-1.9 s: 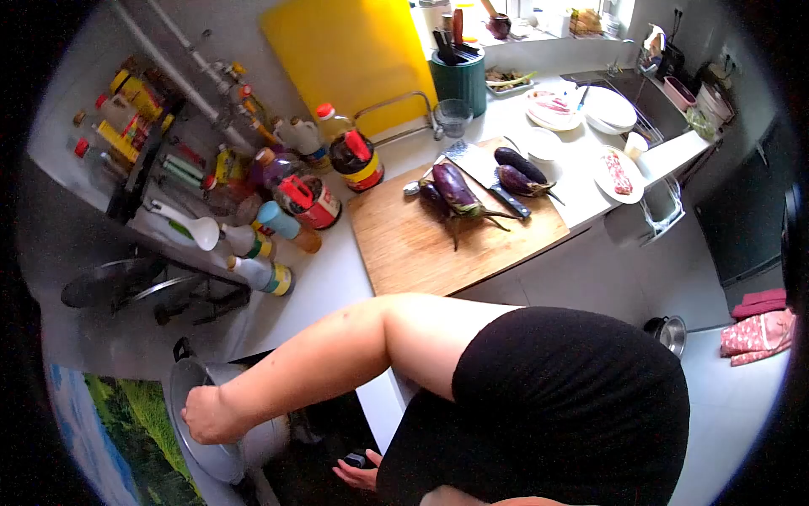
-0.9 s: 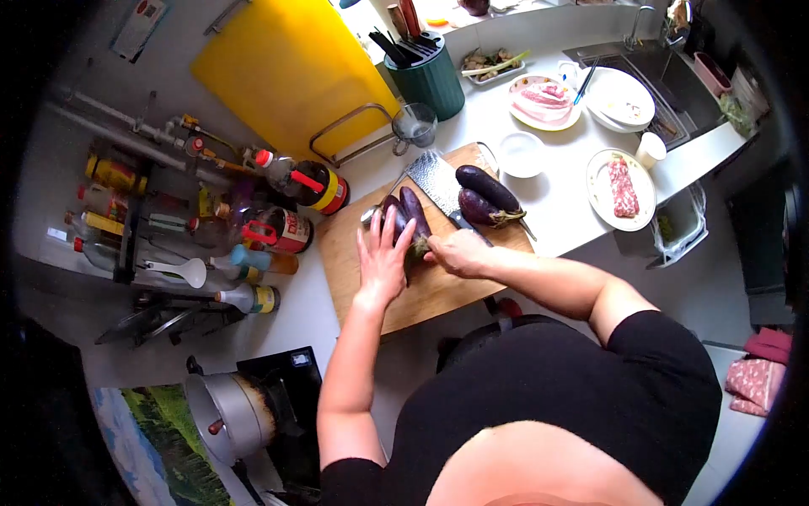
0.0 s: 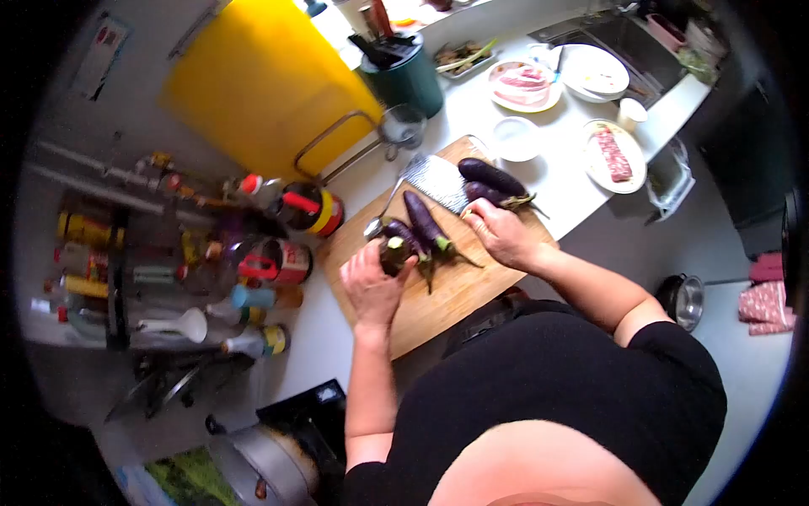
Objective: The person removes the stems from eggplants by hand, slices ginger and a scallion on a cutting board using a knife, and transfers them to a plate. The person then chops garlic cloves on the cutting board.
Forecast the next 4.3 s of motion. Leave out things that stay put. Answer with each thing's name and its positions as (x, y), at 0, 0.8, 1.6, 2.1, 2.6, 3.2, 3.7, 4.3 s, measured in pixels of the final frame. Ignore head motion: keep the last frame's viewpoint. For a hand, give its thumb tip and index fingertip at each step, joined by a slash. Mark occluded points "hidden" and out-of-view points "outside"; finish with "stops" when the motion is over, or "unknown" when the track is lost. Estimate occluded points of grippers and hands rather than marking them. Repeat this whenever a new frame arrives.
purple eggplant: (393, 252) (374, 257) stops
slender purple eggplant: (412, 243) hidden (389, 289) (364, 286) (371, 282) stops
purple eggplant: (425, 223) (425, 223) (425, 223) (405, 239) (404, 248) (394, 247) stops
short plump eggplant: (488, 196) (488, 196) (488, 196) (488, 196) (488, 196) (488, 196) (496, 198) (492, 222)
left hand: (420, 259)/(380, 244) (434, 264)/(426, 214) (399, 280)/(395, 259) (407, 310)/(393, 275) (444, 249)/(434, 238) (422, 260)/(421, 242) (497, 220)/(499, 191) (508, 225)/(505, 212)
right hand: (468, 220)/(471, 215) (451, 245)/(463, 235) (421, 248)/(414, 267) (428, 272)/(443, 264) (440, 253)/(458, 246) (629, 183)/(624, 186) (566, 186)/(566, 169) (522, 229)/(537, 228)

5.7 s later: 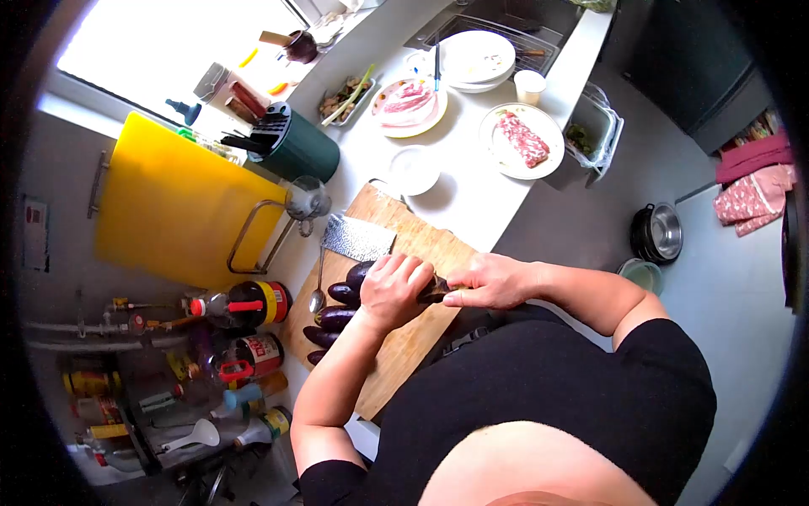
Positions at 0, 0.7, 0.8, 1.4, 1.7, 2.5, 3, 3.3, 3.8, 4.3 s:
purple eggplant: (322, 336) (322, 336) (322, 336) (322, 336) (322, 336) (322, 336) (307, 354) (308, 340) stops
slender purple eggplant: (319, 357) (319, 357) (319, 357) (319, 357) (319, 357) (323, 366) (298, 369) (289, 365) (289, 347) (288, 346)
purple eggplant: (336, 318) (336, 318) (336, 318) (336, 318) (336, 318) (336, 318) (328, 345) stops
short plump eggplant: (344, 292) (344, 292) (344, 292) (344, 292) (344, 292) (335, 281) (336, 309) (340, 311) (352, 303) (352, 303)
long dark eggplant: (392, 281) (444, 279) (446, 279) (357, 304) (338, 292) (341, 301) (333, 328) (339, 324) stops
cleaver with black handle: (367, 242) (367, 242) (367, 242) (367, 242) (367, 242) (367, 242) (367, 242) (367, 242) (366, 245) (380, 230)
left hand: (435, 290)/(427, 271) (465, 281)/(453, 266) (465, 279)/(452, 265) (389, 289)/(388, 287) (365, 306)/(370, 281) (341, 349)/(311, 369) (331, 361)/(290, 363) (314, 363)/(278, 361) (303, 351)/(279, 343) (298, 349)/(274, 345)
right hand: (447, 303)/(469, 296) (468, 275)/(482, 290) (469, 273)/(481, 289) (501, 168)/(503, 197) (584, 108)/(585, 110) (346, 297)/(333, 264) (348, 343)/(324, 303) (351, 322)/(341, 286) (407, 271)/(390, 254) (423, 250)/(409, 237)

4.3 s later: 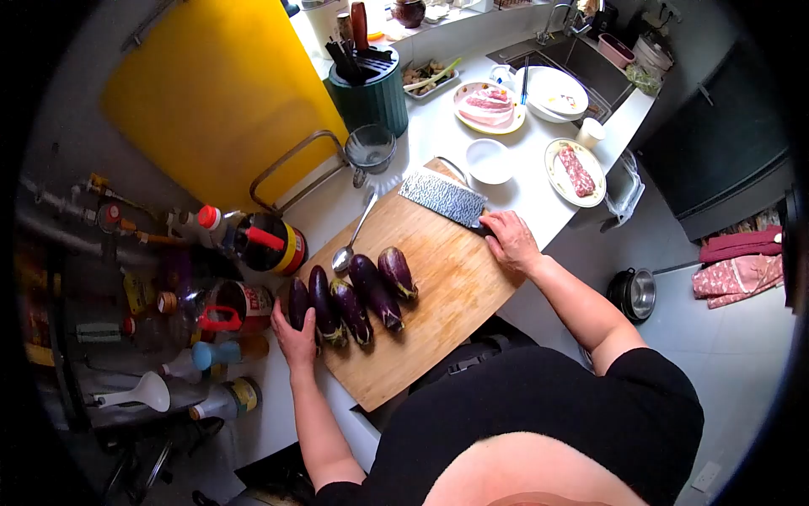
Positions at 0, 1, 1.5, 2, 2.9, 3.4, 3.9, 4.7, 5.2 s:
scallion stalk: (432, 77) (431, 79) (460, 204) (434, 258) (416, 270) (419, 239) stops
small piece of ginger: hidden hidden hidden hidden (442, 114) (453, 199) (468, 210) (478, 236) (448, 266)
left hand: (311, 310)/(277, 301) (426, 298)/(392, 290) (476, 238)/(460, 218) (453, 279)/(440, 278) (437, 288)/(424, 286) (466, 197)/(446, 186) (480, 206)/(461, 193) (465, 226)/(475, 220) (461, 262)/(451, 261)
right hand: (492, 235)/(485, 217) (441, 77)/(434, 74) (472, 216)/(463, 215) (419, 84)/(425, 83) (452, 101)/(439, 108) (467, 172)/(467, 181) (485, 182)/(478, 190) (502, 220)/(504, 236) (487, 203)/(485, 206)

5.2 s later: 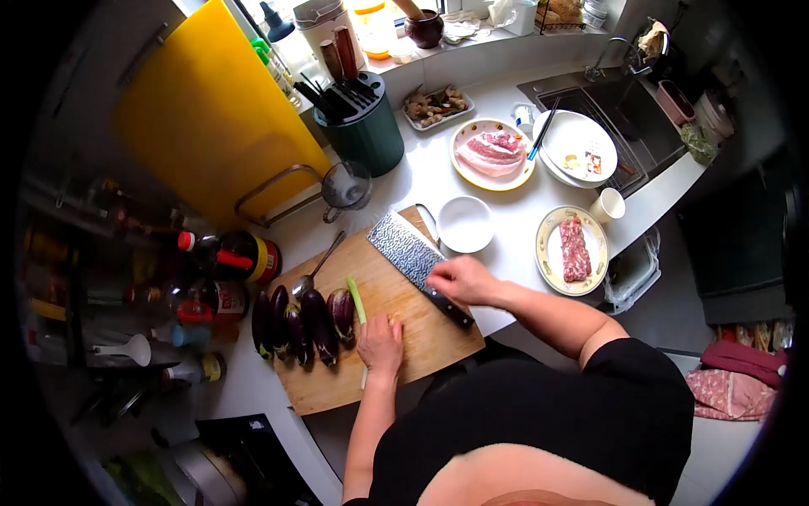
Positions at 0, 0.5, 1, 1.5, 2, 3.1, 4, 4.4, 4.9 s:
small piece of ginger: (392, 321) (381, 329) (371, 336) stops
small white bowl: (465, 224) (465, 224) (465, 224) (465, 224) (465, 224) (480, 219) (510, 208) stops
dish rack drawer: hidden hidden hidden hidden hidden (440, 358) (423, 363) (451, 343) (469, 364)
left hand: (400, 324)/(389, 321) (380, 326)/(372, 323) (376, 334)/(364, 330) (367, 347)/(356, 340) (348, 414)/(348, 410) (317, 387)/(327, 369) (331, 387)/(340, 373) (334, 391)/(340, 382) (343, 424)/(362, 413)
right hand: (432, 280)/(435, 280) (466, 97)/(466, 96) (451, 83)/(453, 80) (432, 233)/(436, 221) (435, 315)/(437, 285) (489, 236)/(488, 227) (524, 264)/(517, 264) (528, 358)/(520, 363) (499, 365)/(495, 370)

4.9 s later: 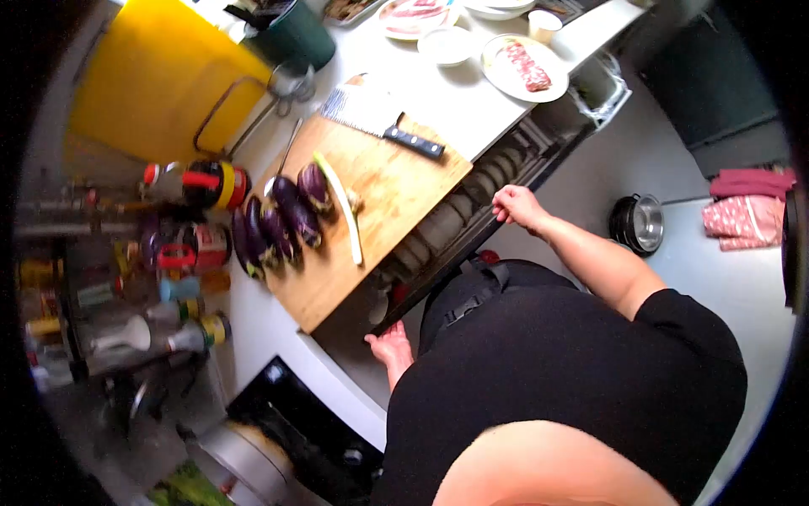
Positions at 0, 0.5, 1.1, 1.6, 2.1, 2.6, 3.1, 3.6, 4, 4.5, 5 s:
dish rack drawer: (474, 234) (503, 260) (518, 274) stops
left hand: (362, 336)/(378, 316) (389, 367)/(403, 349) (404, 380)/(420, 363) (412, 382)/(429, 368) (411, 331)/(422, 331) (380, 270)/(369, 264) (376, 289)/(375, 290) (377, 284)/(375, 284) (379, 279)/(378, 277) (379, 260)/(372, 258) (395, 267)/(392, 268)
right hand: (497, 194)/(496, 203) (486, 228)/(487, 233) (445, 230)/(449, 220) (448, 209)/(450, 192) (469, 241)/(472, 233) (480, 249)/(484, 247) (477, 249)/(480, 246) (424, 283)/(425, 279) (420, 278)/(415, 273) (428, 276)/(427, 269) (419, 270)/(414, 263)

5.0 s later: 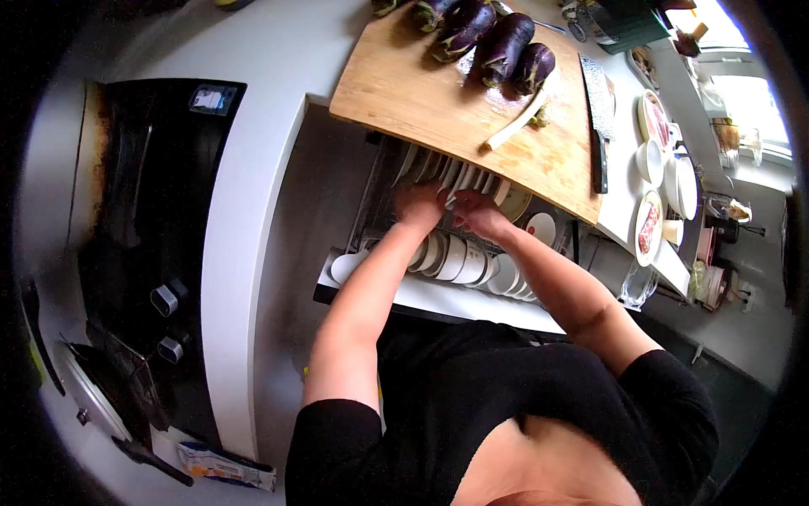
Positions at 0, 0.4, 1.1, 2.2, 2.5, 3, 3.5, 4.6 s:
cleaver with black handle: (597, 108) (597, 108) (597, 108) (597, 108) (597, 108) (598, 109) (584, 101) (585, 85)
white plate with floral rim: hidden hidden (442, 180) (527, 287) (566, 303) (648, 257) (658, 173) (621, 98)
left hand: (444, 185)/(437, 181) (437, 181)/(433, 173) (435, 181)/(432, 179) (527, 329)/(528, 325) (548, 335)/(552, 328) (597, 193)/(617, 185) (604, 175)/(612, 172) (628, 185)/(633, 186)
right hand: (453, 214)/(450, 202) (469, 220)/(464, 218) (478, 224)/(471, 219) (541, 304)/(531, 309) (571, 336)/(565, 328) (643, 312)/(643, 296) (660, 225)/(659, 212) (625, 136)/(621, 129)

